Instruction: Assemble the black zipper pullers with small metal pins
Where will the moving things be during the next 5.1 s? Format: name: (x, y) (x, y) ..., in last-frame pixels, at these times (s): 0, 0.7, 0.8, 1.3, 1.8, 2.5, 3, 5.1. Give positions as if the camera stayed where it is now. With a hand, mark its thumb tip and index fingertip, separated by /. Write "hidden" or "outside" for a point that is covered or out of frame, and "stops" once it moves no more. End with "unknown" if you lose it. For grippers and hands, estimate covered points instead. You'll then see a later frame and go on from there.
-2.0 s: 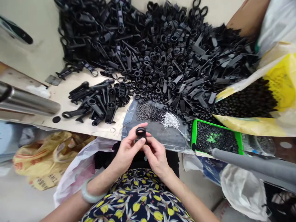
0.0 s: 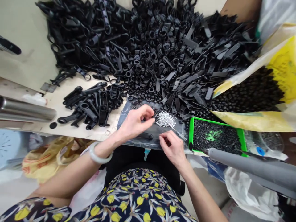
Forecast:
black ring-ended zipper puller: (145, 136) (152, 139) (152, 140) (151, 140) (151, 141) (152, 140) hidden hidden
gray electric screwdriver: (252, 166) (252, 166) (252, 166) (252, 166) (252, 166) (252, 166) (264, 193) (126, 165)
left hand: (153, 119)/(156, 113) (150, 140)/(156, 137) (151, 140)/(155, 137) (151, 139)/(153, 136) (150, 139)/(153, 135) (151, 138)/(153, 136) stops
right hand: (162, 138)/(160, 139) (159, 138)/(157, 140) (158, 138)/(157, 140) (156, 139)/(155, 140) (155, 139)/(154, 139) (152, 145)/(152, 138) (223, 175)/(253, 161) (139, 139)/(147, 138)

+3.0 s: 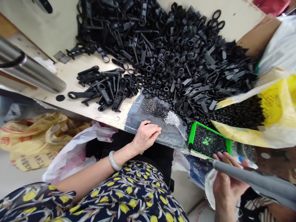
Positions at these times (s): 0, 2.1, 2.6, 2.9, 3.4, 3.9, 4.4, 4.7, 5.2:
gray electric screwdriver: (255, 180) (184, 137) (222, 170) (242, 188) (233, 157) stops
small dark spring pin: hidden hidden hidden hidden hidden hidden (151, 120) (151, 123) (152, 126)
left hand: (159, 131)/(162, 131) (160, 132)/(160, 133) (95, 146)/(99, 142) (112, 129)/(116, 126) (145, 117)/(147, 117) (149, 119)/(150, 121) (152, 120)/(151, 124) (153, 123)/(152, 127) (154, 125)/(153, 129)
right hand: (220, 169)/(243, 161) (162, 127)/(168, 128) unknown

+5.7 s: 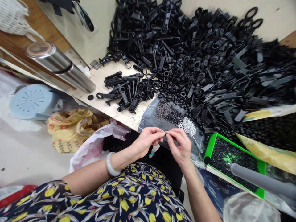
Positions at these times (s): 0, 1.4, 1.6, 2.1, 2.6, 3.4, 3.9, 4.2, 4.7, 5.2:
black ring-ended zipper puller: (135, 104) (132, 101) (141, 111) (158, 131) (156, 134) (156, 133) stops
left hand: (167, 133)/(165, 136) (136, 101)/(133, 100) (147, 109)/(144, 110) (162, 139)/(160, 130) (160, 142)/(159, 134) (158, 141)/(159, 134) (157, 141)/(158, 133) (159, 144)/(158, 132) (158, 144)/(157, 132) (159, 136)/(158, 132)
right hand: (168, 136)/(165, 133) (165, 135)/(164, 132) (164, 135)/(163, 132) (163, 137)/(162, 134) (161, 139)/(157, 136) (160, 137)/(159, 136) (160, 135)/(161, 139) (161, 136)/(160, 136) (161, 143)/(157, 135) (162, 142)/(159, 134)

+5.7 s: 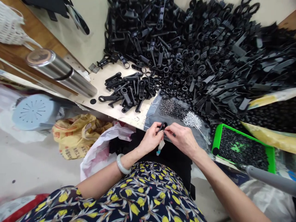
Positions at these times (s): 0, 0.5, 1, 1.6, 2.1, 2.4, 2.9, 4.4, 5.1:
right hand: (167, 130)/(166, 132) (166, 131)/(167, 132) (166, 134)/(163, 134) (166, 133)/(162, 131) (170, 130)/(166, 128) (172, 129)/(171, 129) (162, 131)/(164, 133) (200, 130)/(201, 129) (187, 134)/(182, 131)

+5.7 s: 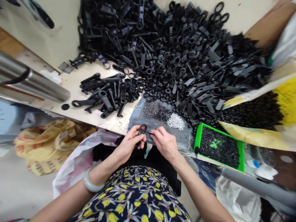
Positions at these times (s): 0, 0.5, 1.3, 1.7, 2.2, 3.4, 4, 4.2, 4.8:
black ring-ended zipper puller: (141, 133) (149, 125) (154, 134) (150, 138) (150, 141) (148, 139) (148, 137) (149, 135) (147, 126)
small silver metal pin: (151, 133) (165, 132) (159, 140) (156, 144) (155, 145) (153, 141) (150, 140) hidden hidden
left hand: (146, 135)/(145, 130) (152, 128)/(152, 122) (159, 140)/(160, 132) (156, 144)/(156, 138) (155, 146)/(156, 142) (153, 142)/(152, 141) (150, 142)/(150, 139) (151, 139)/(149, 138) (153, 129)/(149, 125)
right hand: (153, 136)/(151, 131) (166, 135)/(163, 133) (163, 142)/(158, 142) (157, 144)/(155, 148) (155, 145)/(155, 151) (152, 141)/(154, 148) (151, 140)/(151, 146) (154, 143)/(151, 145) (194, 135)/(194, 124)

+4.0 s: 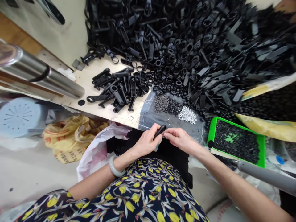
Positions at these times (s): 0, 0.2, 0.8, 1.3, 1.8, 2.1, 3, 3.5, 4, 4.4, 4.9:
black ring-ended zipper puller: (160, 131) (160, 128) (160, 119) (169, 123) (167, 121) (167, 116) (168, 122) (168, 123) (161, 127) (166, 130) (166, 126)
flat black plastic cover strip: hidden hidden hidden (196, 128) (181, 124) (173, 126) (169, 129) (170, 128) (163, 131) (168, 131) (167, 126)
left hand: (162, 135)/(162, 133) (163, 132)/(161, 132) (166, 122)/(161, 118) (172, 121)/(172, 117) (169, 122)/(171, 115) (173, 119)/(173, 115) (174, 121)/(172, 118) (174, 124)/(171, 117) (164, 129)/(163, 125) (161, 130)/(167, 127) (164, 127)/(168, 127)
right hand: (163, 134)/(163, 139) (166, 136)/(162, 138) (208, 129)/(208, 117) (199, 92)/(200, 90) (184, 128)/(186, 128) (175, 134)/(175, 136) (168, 136)/(167, 139) (167, 133)/(169, 127) (166, 136)/(163, 134) (164, 133)/(165, 126) (172, 124)/(171, 125)

